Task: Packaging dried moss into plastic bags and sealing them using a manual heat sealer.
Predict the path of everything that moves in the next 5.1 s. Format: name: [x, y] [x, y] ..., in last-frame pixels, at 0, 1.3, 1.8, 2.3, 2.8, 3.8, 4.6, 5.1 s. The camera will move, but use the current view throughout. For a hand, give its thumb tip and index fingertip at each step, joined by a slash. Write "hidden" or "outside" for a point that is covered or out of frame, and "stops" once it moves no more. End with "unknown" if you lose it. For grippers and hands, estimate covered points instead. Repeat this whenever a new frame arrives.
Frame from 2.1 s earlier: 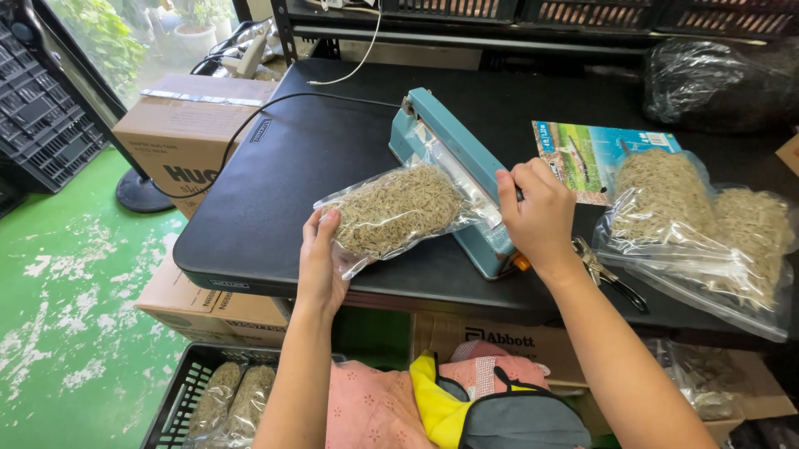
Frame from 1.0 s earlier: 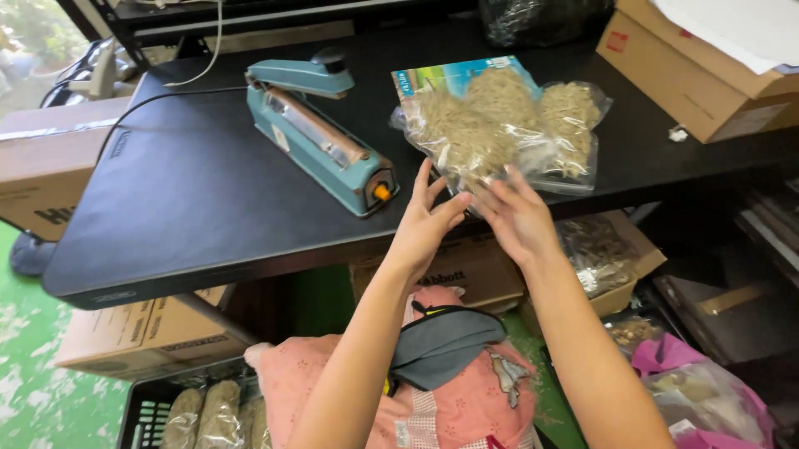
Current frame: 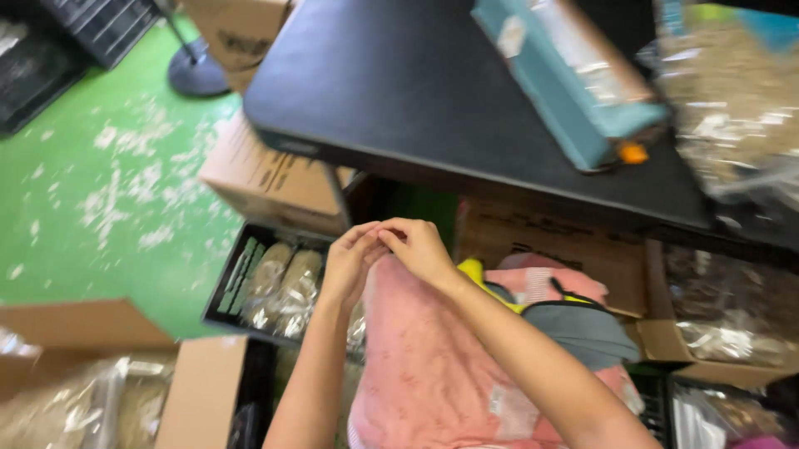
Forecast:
clear bag of dried moss: [266, 282] [266, 282] [232, 272] [88, 201] [343, 111] [429, 78] hidden hidden
clear bag of dried moss: [300, 289] [300, 289] [280, 280] [239, 215] [383, 18] [371, 30] hidden hidden
clear bag of dried moss: hidden [325, 313] [325, 313] [325, 313] [325, 313] [325, 313] [325, 313] [316, 294]
clear bag of dried moss: hidden [351, 318] [351, 318] [351, 318] [351, 318] [351, 318] [351, 318] [348, 296]
left hand: [375, 231]/[380, 223] [265, 296]/[276, 314] [250, 269]/[249, 273] [193, 230]/[203, 235] [445, 61]/[445, 68] [271, 229]/[265, 219] [328, 328]/[322, 346] [340, 309]/[334, 319]
right hand: [379, 232]/[371, 230] [269, 285]/[271, 274] [271, 285]/[268, 260] [254, 221]/[237, 211] [420, 147]/[422, 145] [275, 231]/[281, 212] [305, 283]/[312, 274] [303, 279]/[309, 274]

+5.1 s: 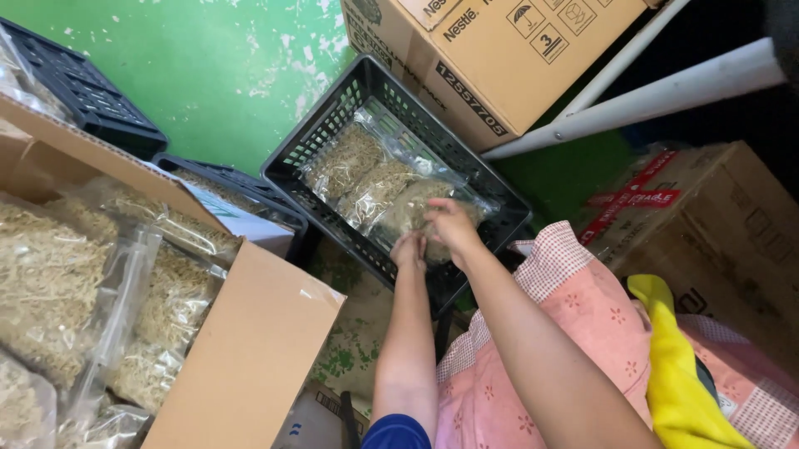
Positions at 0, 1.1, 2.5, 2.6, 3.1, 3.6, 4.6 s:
clear bag of dried moss: [342, 162] [342, 162] [342, 162] [342, 162] [342, 162] [342, 162] [381, 164]
clear bag of dried moss: [376, 196] [376, 196] [376, 196] [376, 196] [376, 196] [388, 197] [423, 232]

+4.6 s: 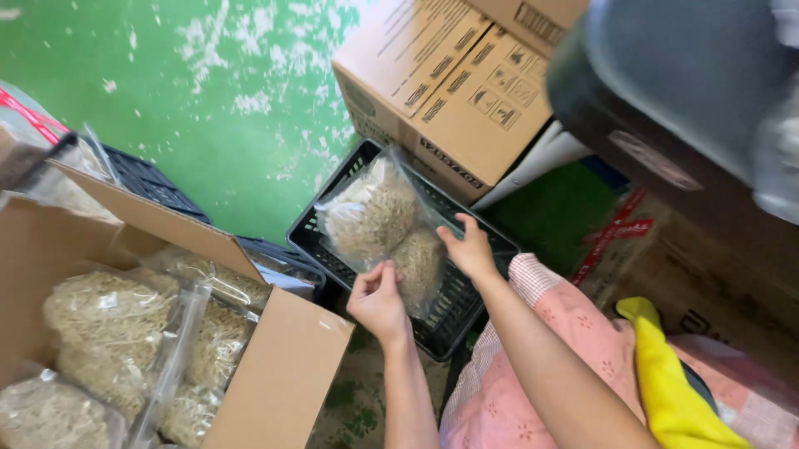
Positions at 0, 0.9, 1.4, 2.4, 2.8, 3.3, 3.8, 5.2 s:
clear bag of dried moss: [371, 210] hidden outside stops
clear bag of dried moss: [415, 264] outside outside outside outside outside outside outside
yellow and gray cloth: [674, 380] [674, 380] [674, 380] [674, 380] [674, 380] [674, 380] [691, 424] outside
left hand: [390, 262]/[382, 262] outside unknown
right hand: [440, 229]/[458, 220] outside outside outside outside outside outside outside

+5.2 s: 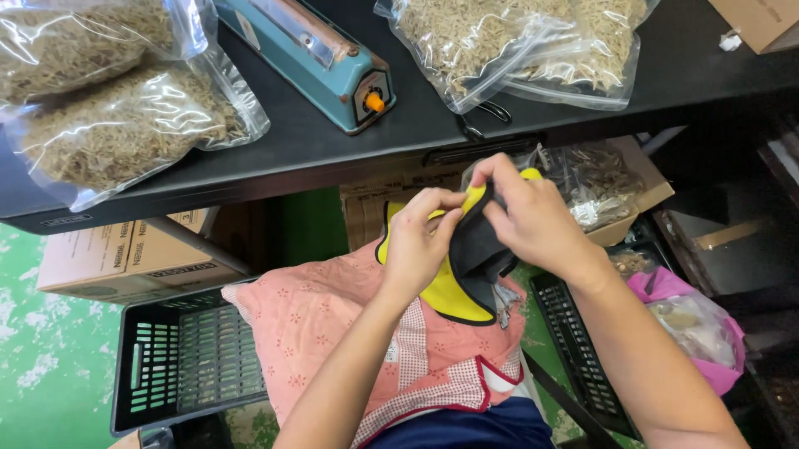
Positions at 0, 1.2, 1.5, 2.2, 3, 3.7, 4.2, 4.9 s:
clear bag of dried moss: [452, 224] [440, 239] [438, 239] [429, 238] [432, 228] [422, 232] [479, 220] [432, 259]
yellow and gray cloth: [462, 256] [473, 261] [469, 262] [460, 265] [462, 260] [470, 276] [454, 290] [454, 269]
left hand: [458, 214]/[465, 198] [448, 218]/[454, 209] [441, 225]/[451, 211] [440, 221]/[443, 204] [421, 208]/[424, 194] [392, 163]/[393, 161] [502, 177]/[505, 166] [444, 223]/[441, 208]
right hand: [488, 205]/[481, 186] [466, 215]/[442, 178] [462, 217]/[443, 178] [448, 212]/[450, 180] [477, 212]/[443, 176] [492, 230]/[457, 204] [440, 281]/[434, 280] [454, 210]/[457, 183]

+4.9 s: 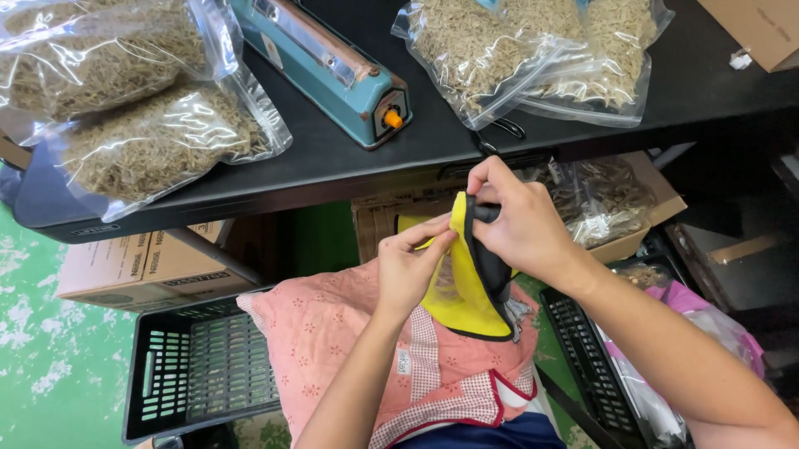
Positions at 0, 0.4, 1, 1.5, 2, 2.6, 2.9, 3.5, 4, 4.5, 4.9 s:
clear bag of dried moss: [447, 268] [444, 266] [440, 251] [457, 250] [464, 244] [454, 251] [438, 294] [456, 296] stops
yellow and gray cloth: [472, 277] [472, 280] [477, 284] [488, 292] [503, 284] [457, 251] stops
left hand: [458, 233]/[456, 218] [450, 231]/[449, 218] [424, 218]/[424, 211] [412, 218]/[414, 214] [415, 212]/[419, 215] [463, 237]/[462, 230] [465, 247]/[462, 246] [472, 319]/[486, 278] [470, 354]/[465, 315] [491, 351]/[479, 309] [484, 349]/[482, 287]
right hand: [468, 220]/[472, 194] [471, 227]/[460, 203] [484, 236]/[464, 209] [541, 225]/[505, 217] [609, 215]/[584, 187] [477, 240]/[476, 229] [483, 258]/[483, 256] [502, 273]/[502, 262] [404, 318]/[402, 302] [422, 312]/[424, 303] [520, 299]/[512, 289]

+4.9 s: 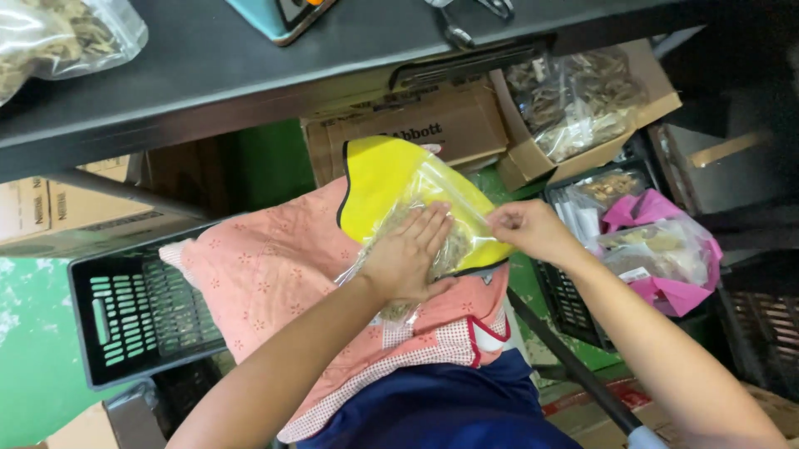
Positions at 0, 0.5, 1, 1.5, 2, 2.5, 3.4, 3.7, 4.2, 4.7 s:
teal heat sealer with lever: [281, 15] [281, 15] [281, 15] [281, 15] [281, 15] [281, 15] outside outside outside outside
clear bag of dried moss: [424, 237] [427, 237] [428, 236] [430, 235] [426, 240] [313, 205] outside outside outside outside
left hand: [452, 288]/[451, 221] [451, 290]/[453, 221] [454, 286]/[453, 218] [456, 282]/[451, 212] [459, 277]/[453, 211] [169, 245]/[232, 176] outside outside outside outside
right hand: [493, 232]/[485, 221] [482, 224]/[476, 217] [458, 207]/[463, 205] [425, 180]/[434, 176] [412, 165]/[424, 164] [368, 78]/[371, 98] outside outside outside outside

